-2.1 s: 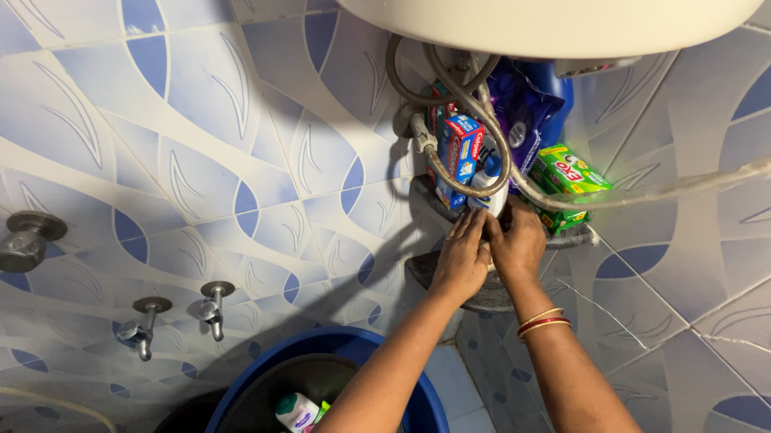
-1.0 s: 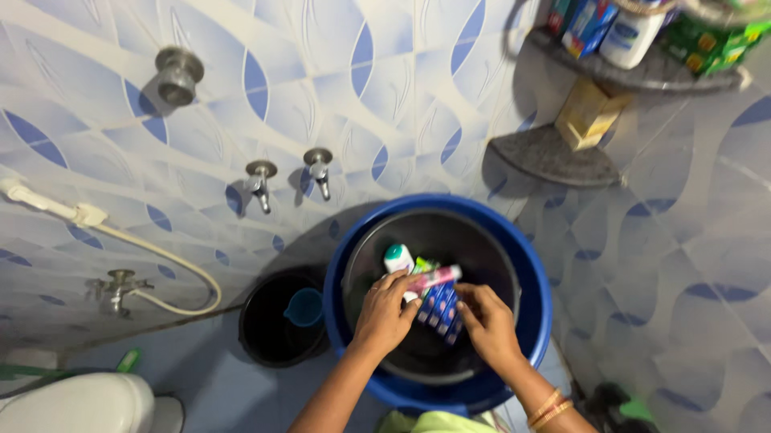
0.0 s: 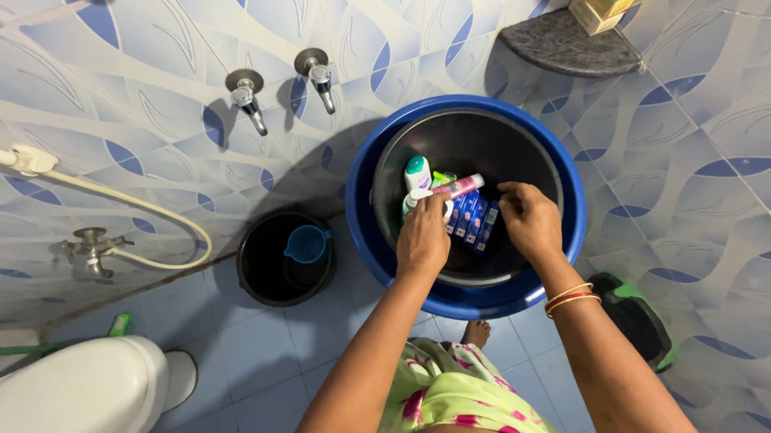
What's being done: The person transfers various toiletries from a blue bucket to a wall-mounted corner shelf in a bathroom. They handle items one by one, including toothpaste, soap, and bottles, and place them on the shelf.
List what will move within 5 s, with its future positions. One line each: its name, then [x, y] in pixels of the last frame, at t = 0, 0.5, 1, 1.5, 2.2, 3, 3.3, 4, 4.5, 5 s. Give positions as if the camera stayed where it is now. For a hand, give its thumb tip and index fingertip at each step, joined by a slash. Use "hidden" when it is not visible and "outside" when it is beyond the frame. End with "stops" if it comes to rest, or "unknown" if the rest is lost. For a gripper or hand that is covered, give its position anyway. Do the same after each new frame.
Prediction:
pink face wash tube: [458, 188] [458, 188] [458, 188] [458, 188] [444, 199] [449, 177] [478, 190] [523, 212] [520, 213] [542, 199]
left hand: [444, 219]/[443, 197] [478, 248]/[464, 221] [456, 209]/[447, 203] [436, 205]/[433, 184] [430, 204]/[432, 187] [438, 204]/[435, 189] [462, 206]/[446, 194] [465, 217]/[457, 216] [460, 219]/[457, 214] [450, 218]/[447, 208]
right hand: [502, 203]/[502, 186] [487, 212]/[489, 195] [487, 215]/[488, 202] [488, 237]/[471, 219] [466, 198]/[452, 192] [463, 196]/[457, 184] [480, 206]/[473, 198] [513, 219]/[518, 209] [512, 219]/[513, 209] [519, 210]/[514, 207]

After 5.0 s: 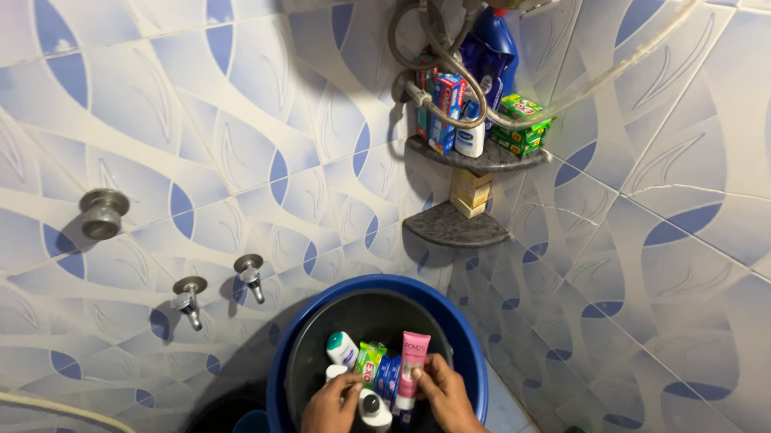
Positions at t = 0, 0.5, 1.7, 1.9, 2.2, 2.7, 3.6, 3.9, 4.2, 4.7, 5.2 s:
pink face wash tube: [412, 364] [454, 322] [481, 205] stops
green pump bottle: [335, 374] [335, 374] [335, 374] [335, 374] [335, 374] [335, 374] [334, 369] [334, 368] [334, 366] [352, 371] [364, 386]
left hand: [358, 388]/[358, 377] [435, 343]/[433, 325] [492, 391]/[481, 357] [493, 388]/[481, 356] [493, 381]/[482, 353] [504, 360]/[503, 337] [338, 380]/[341, 363] [339, 380]/[342, 366] [332, 367]/[331, 346] [325, 358]/[327, 344] [351, 376]/[357, 358]
right hand: [415, 371]/[414, 368] [444, 350]/[438, 340] [484, 217]/[492, 215] [485, 221]/[493, 217] [487, 225]/[495, 219] [472, 274]/[471, 271] [412, 375]/[402, 359] [402, 379]/[399, 366] [402, 382]/[398, 367] [392, 383]/[396, 364] [375, 414]/[376, 362]

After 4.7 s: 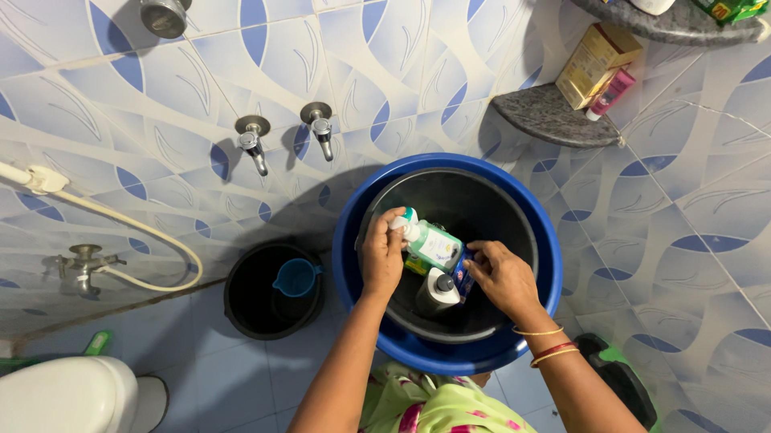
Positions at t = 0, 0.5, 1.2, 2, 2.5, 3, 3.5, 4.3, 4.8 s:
green pump bottle: [431, 244] [440, 261] [448, 249] [451, 248] [540, 215] [630, 193] [738, 52] outside outside
left hand: [401, 225]/[405, 212] [429, 249]/[439, 233] [432, 252]/[431, 232] [435, 258]/[427, 239] [527, 243]/[514, 200] [601, 236]/[596, 178] [687, 141]/[691, 75] [654, 107]/[662, 58] [651, 145]/[650, 98]
right hand: [466, 265]/[472, 248] [440, 288]/[446, 241] [445, 266]/[454, 234] [445, 263]/[458, 237] [527, 226]/[532, 208] [611, 204]/[621, 193] [706, 71]/[752, 56] [683, 33]/[731, 17] [677, 38]/[722, 22]

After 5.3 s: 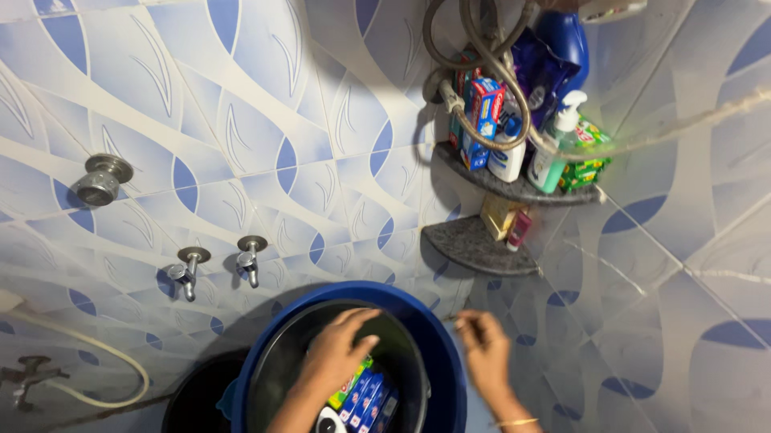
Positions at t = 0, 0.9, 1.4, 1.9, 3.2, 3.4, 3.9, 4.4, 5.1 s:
white bottle with black cap: [329, 422] [329, 422] [329, 422] [340, 411] [341, 385] [316, 368] [308, 380] [295, 402] [331, 375]
left hand: [375, 340]/[376, 311] [319, 390]/[328, 379] [326, 396]/[323, 386] [327, 393]/[326, 382] [342, 411]/[328, 364] [333, 396]/[314, 349] [327, 406]/[310, 373] [317, 427]/[290, 393] [351, 397]/[326, 351]
right hand: [459, 323]/[458, 319] [387, 374]/[388, 376] [369, 394]/[371, 373] [342, 424]/[353, 385] [395, 379]/[412, 364] [429, 385]/[448, 361] outside/[414, 420] [431, 396]/[439, 376] [436, 383]/[441, 367]

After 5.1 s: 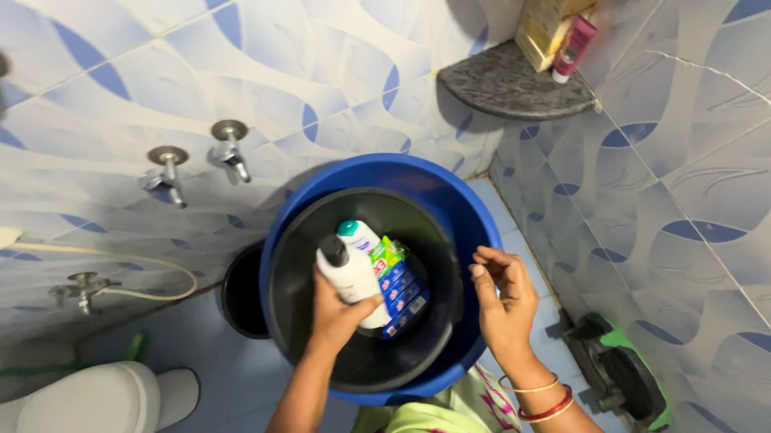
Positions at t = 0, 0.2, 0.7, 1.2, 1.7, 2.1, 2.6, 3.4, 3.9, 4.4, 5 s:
white bottle with black cap: [352, 281] [373, 270] [386, 270] [381, 282] [389, 280] [404, 303] [361, 304] hidden hidden hidden hidden
green Exo soap packet: [384, 257] [384, 257] [384, 257] [384, 257] [384, 257] [384, 257] [384, 257] [384, 257] [401, 250] [384, 260] [383, 265]
left hand: [379, 298]/[343, 255] [395, 295]/[372, 240] [416, 300]/[399, 256] [399, 312]/[397, 278] [391, 304]/[392, 276] [396, 314]/[395, 280] [308, 282]/[311, 261] [329, 290]/[325, 273] [334, 289]/[330, 273] [337, 290]/[331, 273] [329, 288]/[334, 279]
right hand: [471, 273]/[476, 255] [397, 319]/[409, 267] [398, 323]/[429, 274] [383, 331]/[413, 276] [389, 324]/[418, 280] [400, 312]/[424, 277] [367, 314]/[383, 274] [350, 277]/[346, 260] [410, 247]/[422, 226] [390, 266]/[405, 243] [391, 258]/[398, 237]

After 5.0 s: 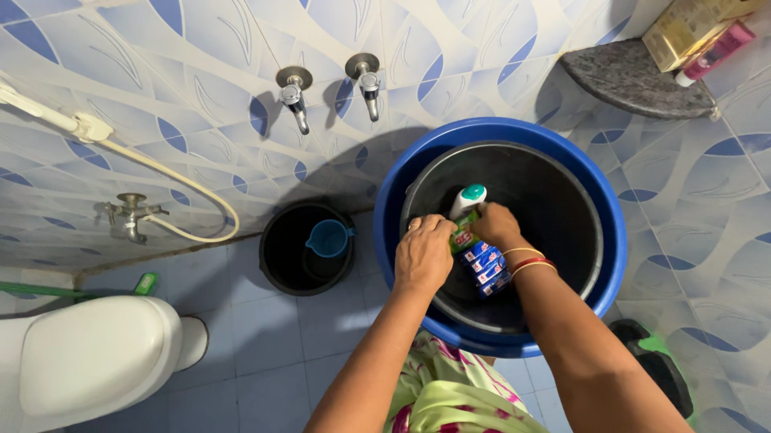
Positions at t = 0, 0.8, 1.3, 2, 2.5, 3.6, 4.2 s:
green Exo soap packet: [465, 232] [504, 246] [526, 266] [685, 231] outside outside hidden
left hand: [446, 235]/[452, 227] [457, 236]/[463, 220] [484, 247]/[477, 217] [592, 187]/[588, 182] outside outside [675, 133]/[662, 110]
right hand: [470, 228]/[477, 210] [512, 234]/[515, 219] [521, 253]/[527, 241] [620, 258]/[660, 227] outside outside outside

